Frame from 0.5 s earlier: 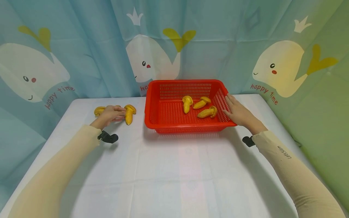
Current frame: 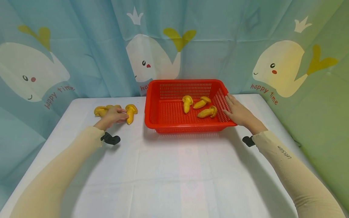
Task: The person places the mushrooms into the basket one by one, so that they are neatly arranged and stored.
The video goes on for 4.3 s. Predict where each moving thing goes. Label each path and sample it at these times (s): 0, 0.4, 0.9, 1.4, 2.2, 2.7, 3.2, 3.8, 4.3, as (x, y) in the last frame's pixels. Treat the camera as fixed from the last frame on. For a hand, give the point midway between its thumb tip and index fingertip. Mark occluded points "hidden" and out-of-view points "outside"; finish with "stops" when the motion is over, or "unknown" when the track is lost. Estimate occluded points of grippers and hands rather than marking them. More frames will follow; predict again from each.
yellow toy mushroom: (130, 113) (133, 113) (133, 113) (132, 111) (127, 98) (125, 89) (128, 81) (145, 78) (158, 78)
left hand: (127, 114) (129, 115) (130, 114) (129, 112) (124, 99) (122, 91) (125, 83) (142, 80) (156, 80)

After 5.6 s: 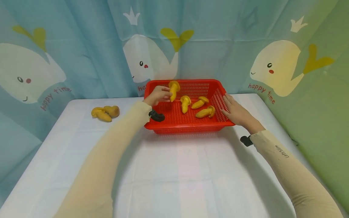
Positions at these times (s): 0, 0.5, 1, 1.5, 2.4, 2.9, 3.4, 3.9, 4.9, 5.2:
yellow toy mushroom: (174, 90) (174, 91) (178, 91) (176, 98) (176, 104) stops
left hand: (171, 92) (172, 93) (176, 93) (174, 99) (174, 105) (172, 104) (170, 101) (169, 97) (142, 87) (128, 88)

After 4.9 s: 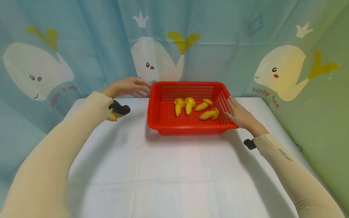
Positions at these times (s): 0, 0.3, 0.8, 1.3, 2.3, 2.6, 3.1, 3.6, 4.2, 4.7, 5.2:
yellow toy mushroom: (111, 116) (111, 116) (111, 116) (111, 116) (111, 116) (108, 114) (106, 113) stops
left hand: (149, 88) (134, 88) (115, 98) (109, 110) (107, 115) (104, 115) (102, 115) (103, 114) (101, 115) stops

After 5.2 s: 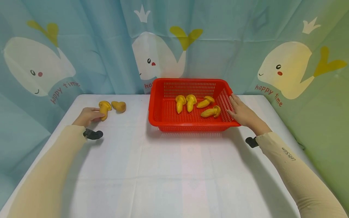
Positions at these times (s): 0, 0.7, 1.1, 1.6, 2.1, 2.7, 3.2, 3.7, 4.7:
yellow toy mushroom: (104, 110) (103, 111) (102, 109) (95, 105) (90, 101) (89, 97) (95, 99) (102, 99) (115, 93)
left hand: (100, 113) (98, 113) (96, 111) (93, 107) (86, 106) (85, 102) (91, 104) (100, 103) (113, 95)

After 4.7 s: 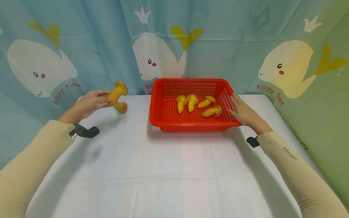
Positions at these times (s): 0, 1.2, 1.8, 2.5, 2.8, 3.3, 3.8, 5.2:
yellow toy mushroom: (116, 93) (147, 84) (166, 85) (188, 91) (191, 95) (196, 101) (197, 109) (193, 114)
left hand: (114, 96) (143, 86) (162, 87) (182, 92) (187, 95) (191, 101) (193, 108) (190, 114)

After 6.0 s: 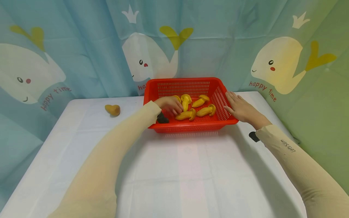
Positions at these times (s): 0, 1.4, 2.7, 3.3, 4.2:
left hand: (183, 111) (167, 95) (119, 92) (110, 95) (109, 99)

